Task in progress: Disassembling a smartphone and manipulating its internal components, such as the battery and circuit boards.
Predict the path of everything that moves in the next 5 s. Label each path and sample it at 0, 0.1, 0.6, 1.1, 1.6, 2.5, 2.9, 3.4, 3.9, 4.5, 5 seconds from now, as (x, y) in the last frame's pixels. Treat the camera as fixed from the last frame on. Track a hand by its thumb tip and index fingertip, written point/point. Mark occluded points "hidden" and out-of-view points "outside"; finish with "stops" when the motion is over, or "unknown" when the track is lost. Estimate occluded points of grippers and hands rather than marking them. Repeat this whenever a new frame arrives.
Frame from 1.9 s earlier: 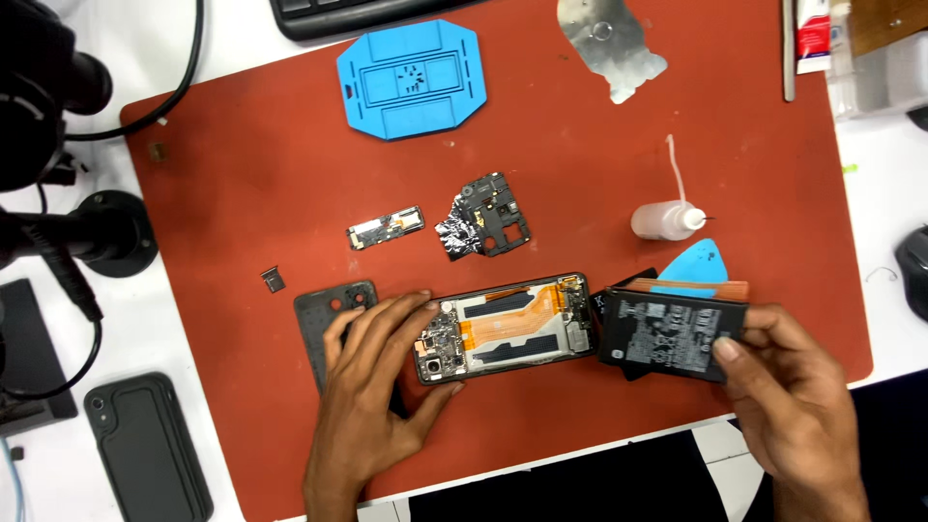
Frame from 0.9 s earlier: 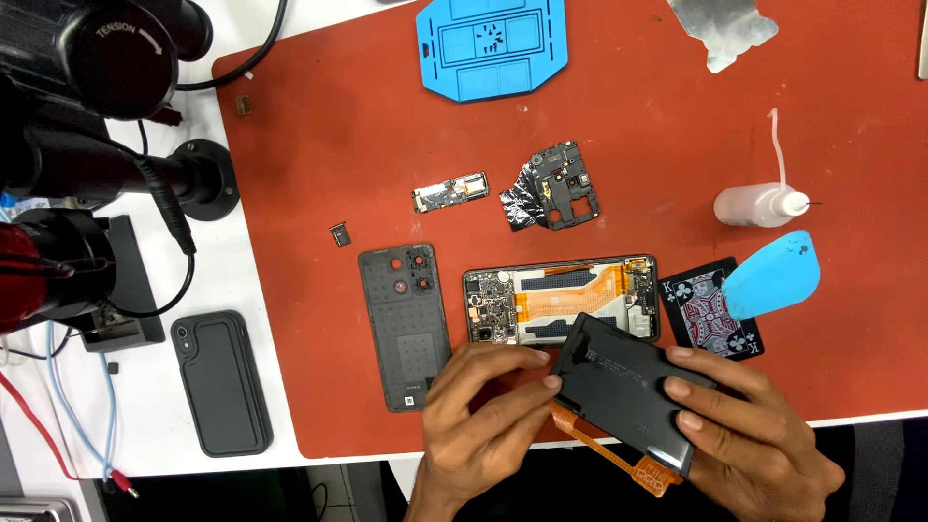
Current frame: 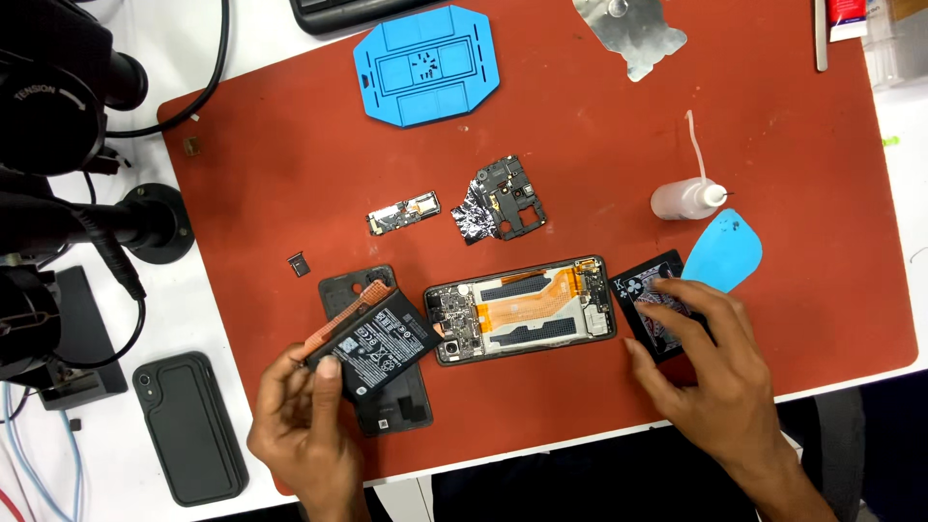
black phone battery with orange pull tab: (373, 345) (374, 343) (380, 299) (346, 222) (332, 167) stops
black king playing card: (657, 303) (656, 305) (656, 304) (704, 285) (707, 283) (709, 286) (717, 282) stops
blue plastic pry pick: (724, 251) (728, 251) (730, 248) (763, 223) stops
left hand: (330, 363)/(310, 348) (328, 354)/(309, 336) (331, 303)/(320, 288) (293, 220)/(288, 215) (287, 155)/(289, 153) (298, 170)/(261, 161) (450, 345)/(401, 278) (492, 366)/(453, 299) (515, 363)/(461, 278) (515, 359)/(470, 278) (512, 359)/(469, 279)
right hand: (626, 339)/(641, 306) (634, 333)/(644, 302) (639, 327)/(643, 297) (688, 305)/(689, 279) (690, 306)/(691, 278) (692, 304)/(688, 278) (570, 366)/(572, 267) (569, 313)/(561, 259) (533, 287)/(516, 282) (552, 277)/(524, 285) (555, 274)/(526, 292)

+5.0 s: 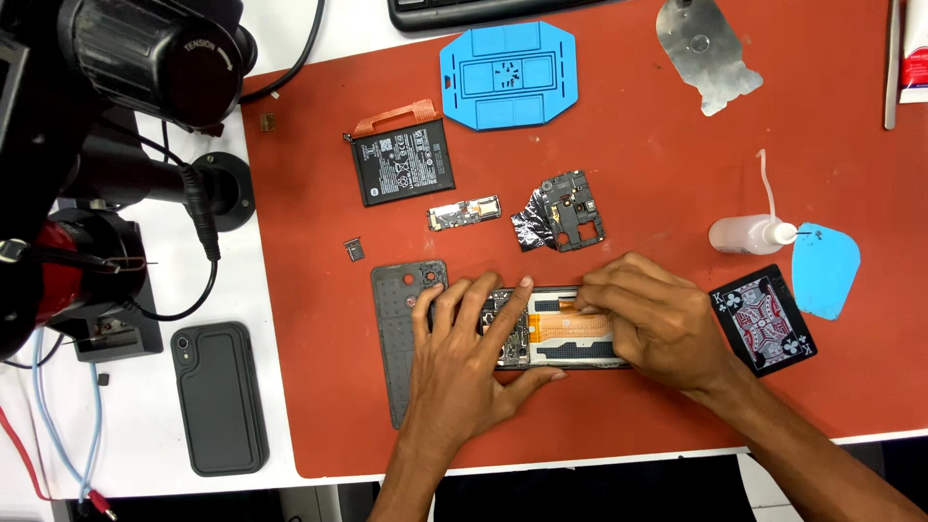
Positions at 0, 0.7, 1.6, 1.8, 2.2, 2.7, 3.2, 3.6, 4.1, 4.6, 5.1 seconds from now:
left hand: (563, 366)/(530, 282) (556, 373)/(531, 280) (552, 363)/(531, 283) (554, 364)/(532, 282) (549, 363)/(532, 285) (553, 364)/(533, 283) (629, 358)/(622, 341) (623, 351)/(628, 359) (594, 355)/(625, 354) (588, 369)/(614, 369) (606, 353)/(623, 357)
right hand: (615, 289)/(583, 303) (546, 360)/(544, 356) (573, 335)/(560, 356) (569, 337)/(563, 357) (567, 335)/(561, 350) (653, 342)/(646, 330) (639, 378)/(641, 323) (630, 387)/(645, 295) (628, 374)/(637, 277) (635, 374)/(631, 286) (632, 375)/(628, 281)

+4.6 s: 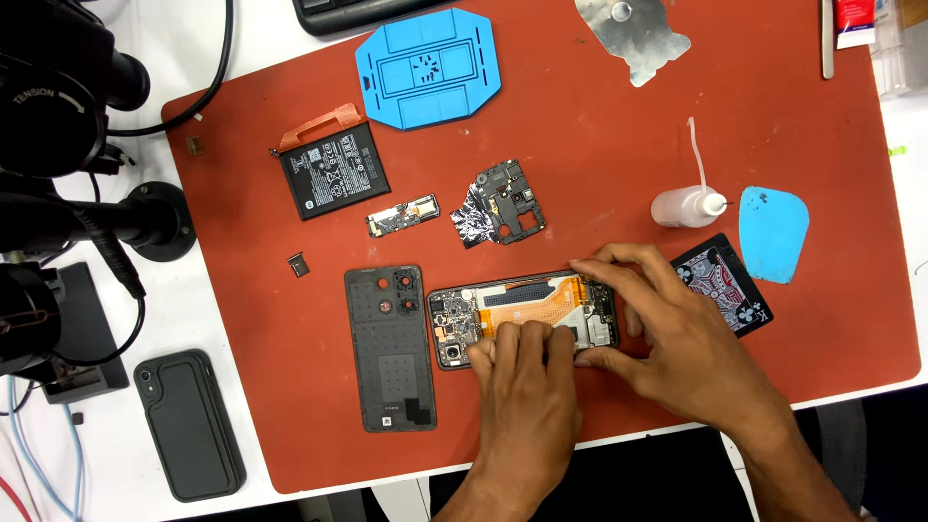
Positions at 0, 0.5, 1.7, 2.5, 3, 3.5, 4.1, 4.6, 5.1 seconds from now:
left hand: (537, 360)/(561, 357) (550, 342)/(568, 344) (547, 365)/(561, 342) (538, 362)/(558, 339) (532, 356)/(556, 342) (528, 338)/(554, 335) (538, 365)/(470, 264) (538, 357)/(489, 278) (538, 354)/(489, 279)
right hand: (586, 359)/(572, 271) (583, 360)/(569, 266) (593, 358)/(570, 268) (592, 358)/(572, 267) (594, 358)/(572, 266) (574, 371)/(556, 284) (567, 328)/(552, 351) (576, 313)/(573, 345) (585, 314)/(564, 340)

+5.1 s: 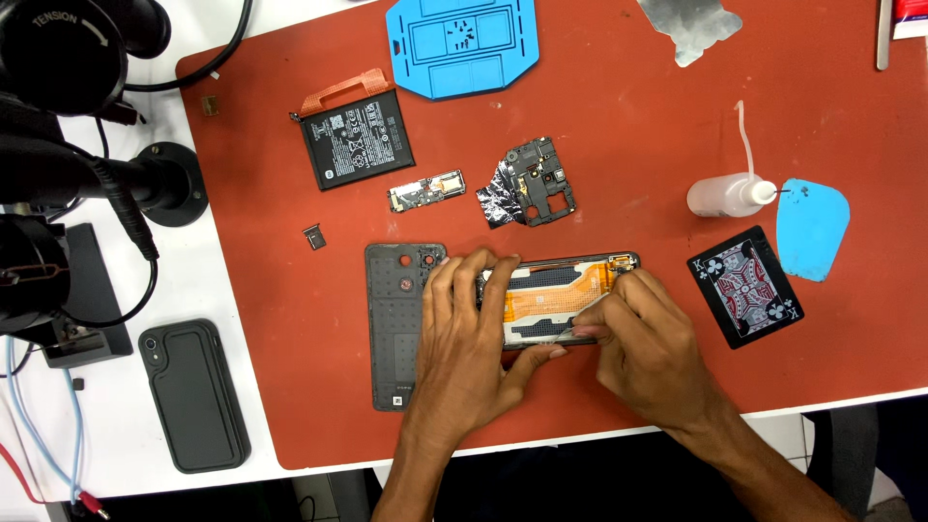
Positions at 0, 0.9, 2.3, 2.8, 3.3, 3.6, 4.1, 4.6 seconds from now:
left hand: (563, 342)/(517, 263) (563, 344)/(516, 265) (562, 345)/(514, 264) (559, 345)/(515, 263) (548, 347)/(512, 260) stops
right hand: (614, 304)/(590, 329) (578, 326)/(566, 309) (597, 309)/(584, 336) (564, 320)/(564, 320) (558, 315)/(548, 341) (563, 309)/(556, 341) (562, 310)/(552, 333) (516, 331)/(509, 333)

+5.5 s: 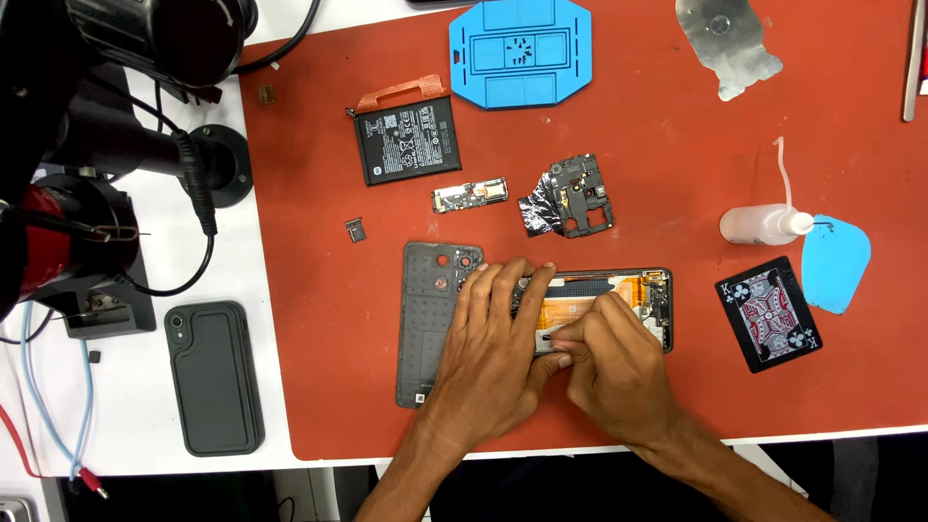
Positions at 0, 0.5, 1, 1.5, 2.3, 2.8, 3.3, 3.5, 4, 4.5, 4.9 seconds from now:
left hand: (568, 350)/(549, 270) (567, 348)/(547, 271) (561, 352)/(545, 271) (551, 358)/(547, 264) (547, 347)/(549, 269) (549, 350)/(549, 269) (548, 352)/(549, 269) (547, 351)/(548, 267) (547, 352)/(548, 269) (550, 352)/(550, 267) (583, 343)/(553, 267)
right hand: (574, 323)/(568, 345) (586, 326)/(573, 347) (572, 325)/(565, 338) (559, 342)/(548, 333) (576, 323)/(556, 334) (585, 317)/(570, 340) (580, 355)/(596, 325) (584, 342)/(580, 329) (592, 321)/(584, 332) (590, 358)/(597, 325) (597, 325)/(590, 333)

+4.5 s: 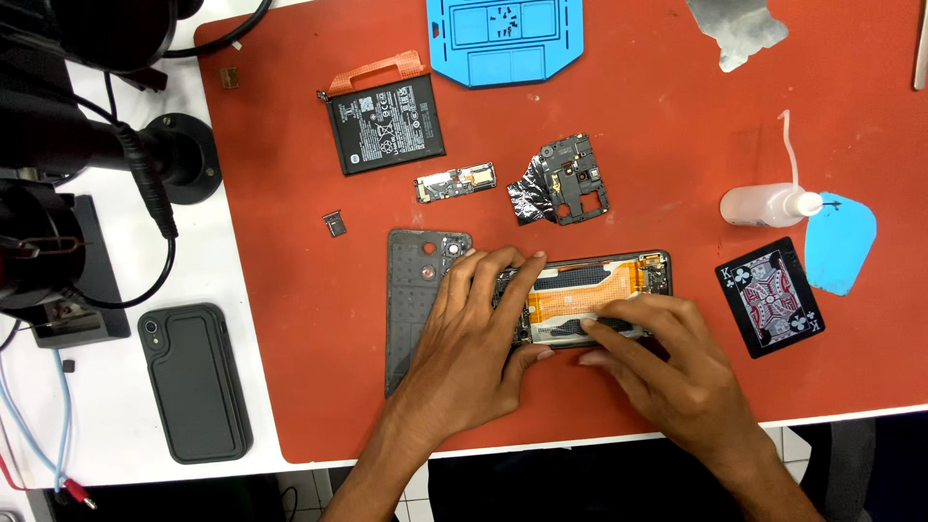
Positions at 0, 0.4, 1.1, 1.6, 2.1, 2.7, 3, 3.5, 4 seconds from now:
left hand: (545, 347)/(543, 259) (580, 339)/(545, 259) (580, 343)/(544, 255) (580, 339)/(542, 253) (580, 342)/(539, 255) (580, 346)/(540, 254) (592, 347)/(551, 253) (622, 329)/(630, 322) (612, 316)/(616, 326)
right hand: (587, 352)/(594, 319) (593, 319)/(587, 327) (572, 273)/(568, 260) (593, 263)/(588, 289) (598, 271)/(598, 295) (617, 270)/(585, 284) (651, 286)/(648, 269) (631, 362)/(653, 232) (631, 360)/(650, 245)

